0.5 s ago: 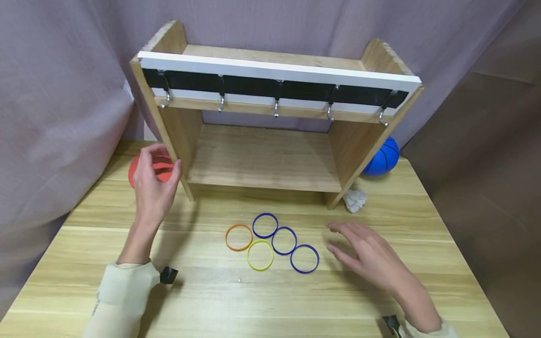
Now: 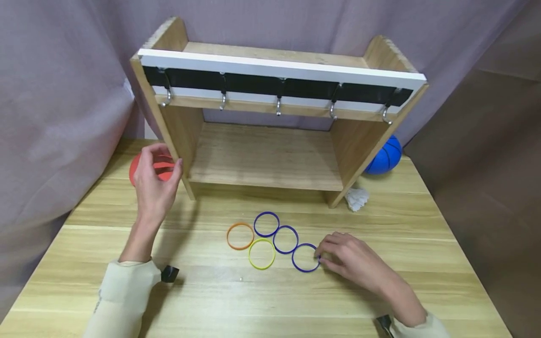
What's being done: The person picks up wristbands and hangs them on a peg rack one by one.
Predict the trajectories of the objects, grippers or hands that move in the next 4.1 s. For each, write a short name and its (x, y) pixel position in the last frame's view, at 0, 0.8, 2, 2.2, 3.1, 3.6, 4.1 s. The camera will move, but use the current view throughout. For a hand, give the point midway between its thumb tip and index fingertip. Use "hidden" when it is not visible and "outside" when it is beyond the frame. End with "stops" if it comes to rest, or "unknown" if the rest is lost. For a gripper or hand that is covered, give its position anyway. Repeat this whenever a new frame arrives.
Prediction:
blue wristband: (306, 257) (306, 258) (257, 214) (233, 184) (173, 113) (178, 120) (171, 120)
right hand: (326, 258) (325, 268) (278, 225) (253, 197) (201, 128) (204, 136) (197, 138)

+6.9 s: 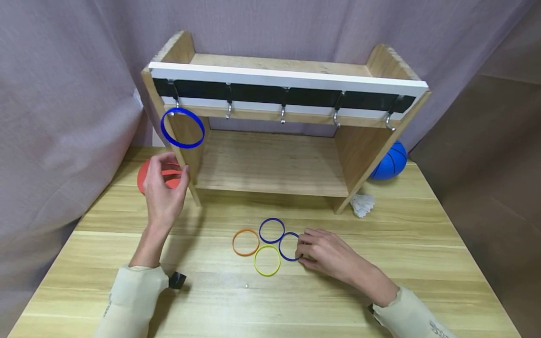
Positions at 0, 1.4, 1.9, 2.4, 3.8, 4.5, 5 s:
blue wristband: (292, 247) (289, 239) (253, 186) (234, 131) stops
right hand: (307, 258) (306, 251) (275, 202) (257, 148) (260, 179) (295, 213) (290, 220)

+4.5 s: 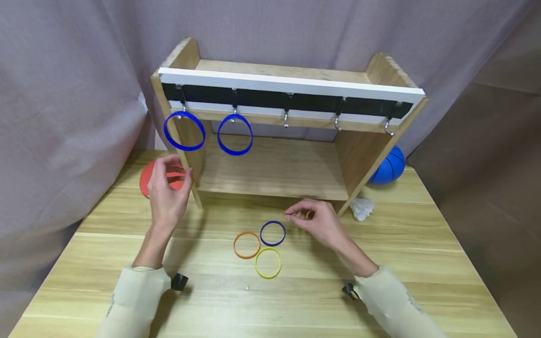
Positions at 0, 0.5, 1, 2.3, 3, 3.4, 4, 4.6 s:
blue wristband: (272, 234) (272, 234) (272, 233) (275, 234) (282, 206) (278, 165) (281, 140) (286, 139)
right hand: (296, 215) (290, 222) (290, 223) (293, 222) (300, 188) (303, 147) (305, 123) (304, 125)

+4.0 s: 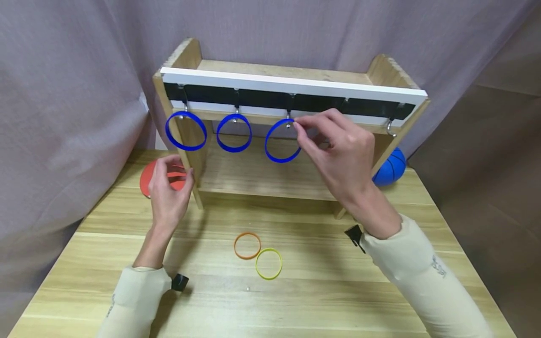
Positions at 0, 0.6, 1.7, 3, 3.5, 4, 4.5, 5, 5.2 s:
yellow wristband: (269, 264) (269, 264) (269, 264) (270, 263) (271, 264) (295, 235) (319, 175) (335, 142) (331, 143)
right hand: (307, 124) (306, 126) (290, 229) (285, 250) (286, 248) (312, 221) (345, 160) (360, 127) (358, 130)

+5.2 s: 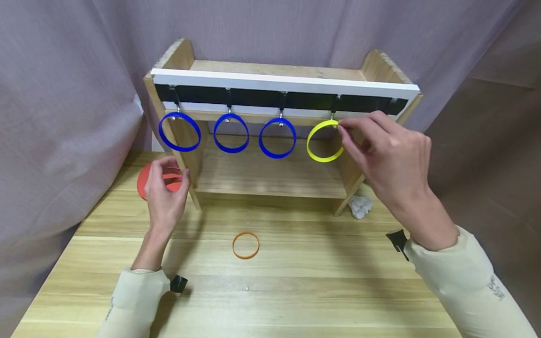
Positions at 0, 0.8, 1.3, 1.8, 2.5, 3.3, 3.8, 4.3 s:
orange wristband: (246, 246) (246, 246) (246, 246) (246, 246) (246, 245) (265, 248) (336, 203) (389, 138)
right hand: (350, 127) (314, 186) (277, 229) (268, 237) (265, 240) (279, 234) (357, 194) (422, 123)

